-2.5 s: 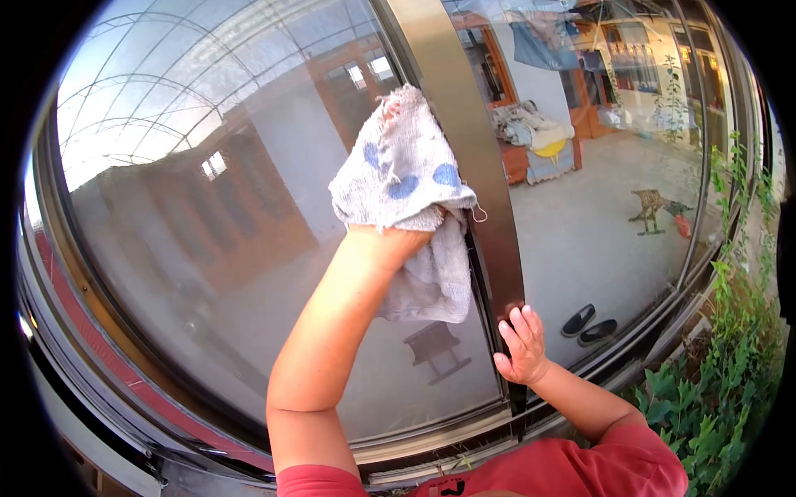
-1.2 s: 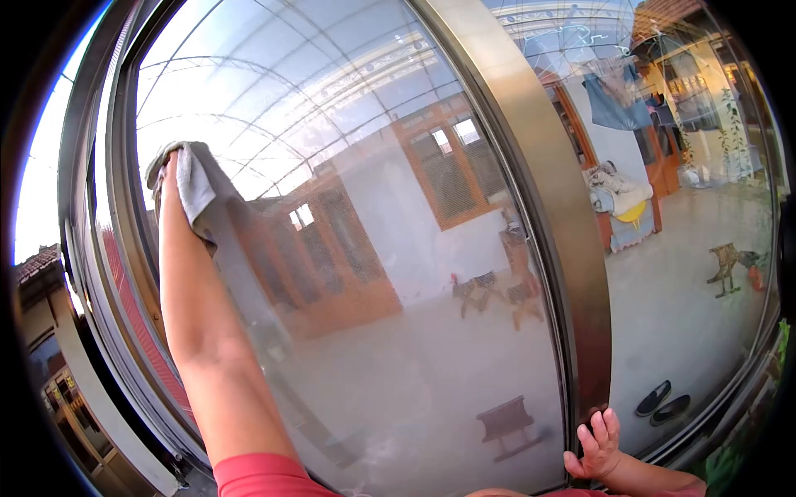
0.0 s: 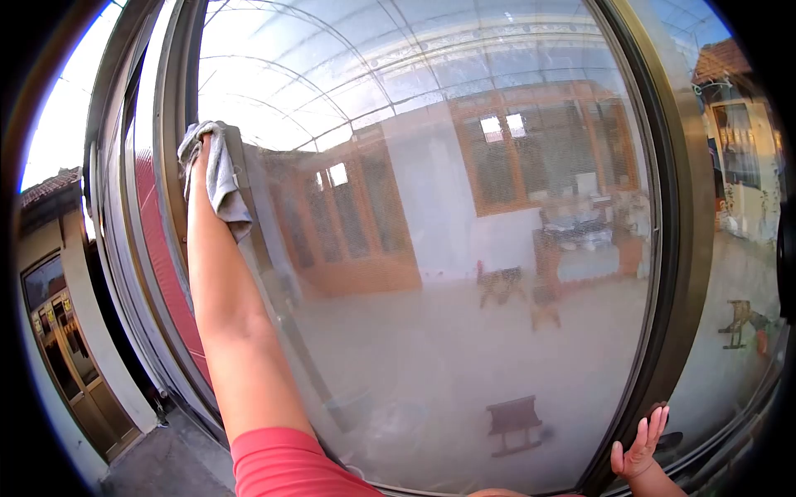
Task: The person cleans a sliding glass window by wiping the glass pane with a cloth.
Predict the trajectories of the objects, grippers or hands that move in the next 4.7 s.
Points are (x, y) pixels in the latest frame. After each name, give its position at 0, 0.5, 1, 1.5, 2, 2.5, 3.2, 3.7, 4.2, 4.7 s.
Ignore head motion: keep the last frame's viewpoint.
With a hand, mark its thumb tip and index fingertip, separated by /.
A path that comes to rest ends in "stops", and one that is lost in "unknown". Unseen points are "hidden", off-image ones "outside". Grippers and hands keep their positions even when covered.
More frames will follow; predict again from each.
white cloth with blue dots: (220, 174) (406, 112) (327, 131) (307, 165) (583, 429) (408, 329) (433, 360) (527, 450) (614, 393) (548, 480)
left hand: (205, 131)/(202, 134) (420, 43)/(399, 14) (304, 68)/(277, 51) (301, 118)/(289, 124) (597, 434)/(613, 408) (398, 280)/(358, 253) (401, 330)/(352, 311) (547, 442)/(524, 417) (637, 371)/(634, 334) (567, 476)/(581, 458)
right hand: (621, 447)/(646, 420) (619, 443)/(645, 419) (619, 441)/(645, 418) (616, 442)/(642, 417) (624, 442)/(640, 414) (618, 441)/(639, 416) (618, 440)/(640, 416) (618, 443)/(637, 417) (626, 449)/(639, 422) (618, 479)/(628, 456)

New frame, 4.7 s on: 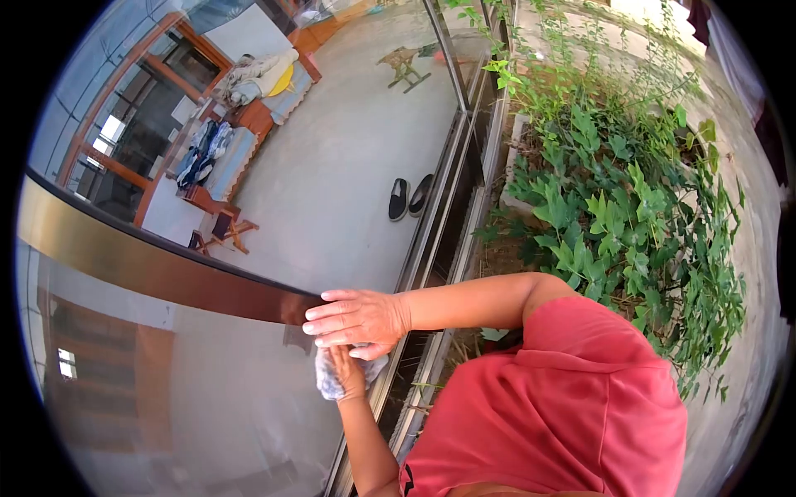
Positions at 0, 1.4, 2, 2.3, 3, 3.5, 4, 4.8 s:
white cloth with blue dots: (342, 373) hidden outside outside outside (252, 410) (330, 270) (224, 204)
left hand: (350, 351)/(336, 334) (253, 423)/(226, 439) (192, 474)/(175, 489) outside outside (244, 410)/(201, 378) (341, 372)/(318, 340) (344, 395)/(323, 377)
right hand: (352, 350)/(320, 343) (293, 347)/(263, 343) (293, 347)/(260, 342) (290, 345)/(262, 333) (292, 352)/(259, 341) (323, 416)/(267, 365) (328, 239)/(304, 195) (228, 239)/(182, 188)

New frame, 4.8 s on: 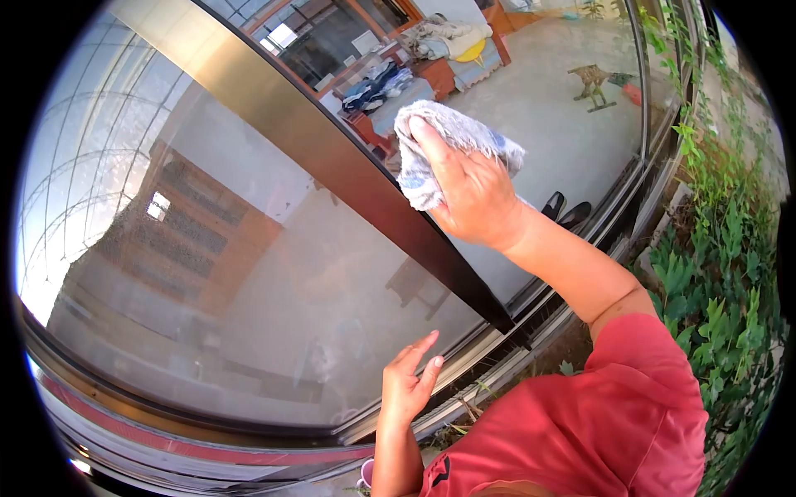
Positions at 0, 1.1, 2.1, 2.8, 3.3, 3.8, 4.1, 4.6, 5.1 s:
white cloth with blue dots: (448, 147) (422, 100) (434, 107) (427, 174) (384, 114) (427, 0) (570, 35) (553, 39) (556, 35)
left hand: (442, 358)/(434, 333) (446, 344)/(441, 320) (459, 340)/(454, 317) (449, 353)/(444, 333) (456, 294)/(437, 261) (457, 285)/(430, 253) (460, 283)/(435, 249) (458, 283)/(434, 250) (464, 279)/(434, 249)
right hand: (430, 177)/(421, 114) (421, 127)/(384, 59) (427, 139)/(392, 77) (423, 191)/(381, 156) (378, 146)/(328, 91) outside (564, 2)/outside outside outside

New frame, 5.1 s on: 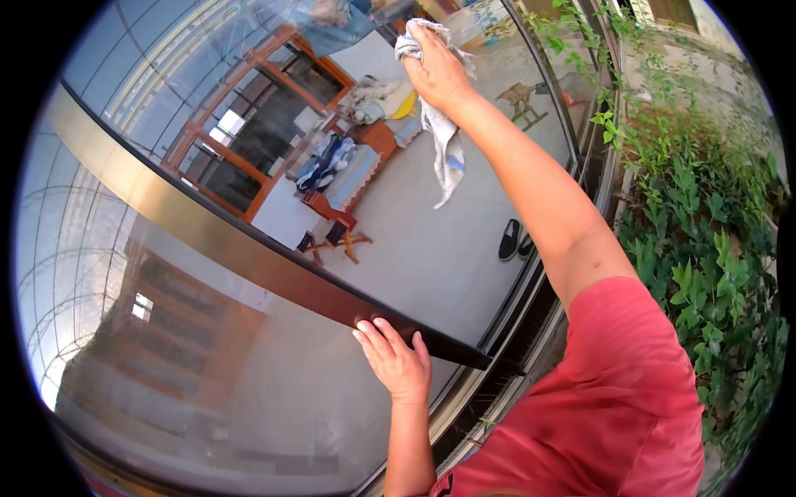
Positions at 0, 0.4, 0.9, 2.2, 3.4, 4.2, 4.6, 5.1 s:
white cloth with blue dots: (435, 93) (447, 101) (449, 90) (445, 79) (394, 123) (385, 134) (351, 49) (378, 64)
right hand: (408, 65)/(414, 26) (418, 73)/(417, 37) (426, 83)/(423, 47) (406, 51)/(416, 15) (386, 143)/(358, 97) (379, 160)/(347, 113) (313, 44)/(301, 0) (359, 64)/(342, 26)

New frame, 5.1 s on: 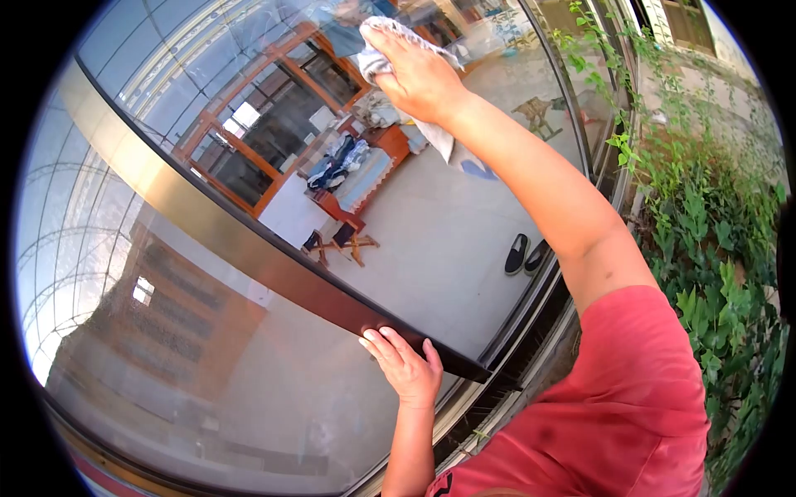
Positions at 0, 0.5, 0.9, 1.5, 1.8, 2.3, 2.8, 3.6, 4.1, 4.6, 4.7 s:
white cloth with blue dots: (404, 72) (422, 110) (444, 141) (414, 216) (322, 100) (436, 10) (429, 9) (482, 58) (482, 51) (494, 58) (499, 50)
right hand: (385, 70)/(370, 30) (390, 81)/(377, 38) (424, 142)/(417, 95) (398, 238)/(366, 204) (297, 109)/(263, 59) outside outside (463, 27)/outside (460, 18)/outside (473, 17)/outside (484, 1)/outside

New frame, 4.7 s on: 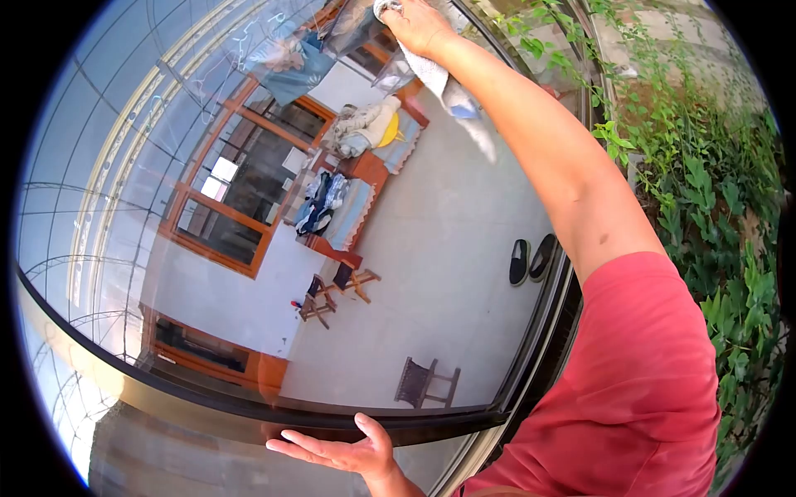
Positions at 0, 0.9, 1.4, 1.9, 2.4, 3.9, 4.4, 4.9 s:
white cloth with blue dots: (429, 68) (453, 84) (481, 78) (488, 70) (483, 65) (410, 18) (82, 174) (185, 214)
right hand: (389, 11)/outside (419, 43)/(424, 14) (452, 37)/(455, 17) (454, 29)/(455, 10) (450, 20)/(455, 5) outside (66, 288)/(43, 265) (101, 224)/(76, 182)

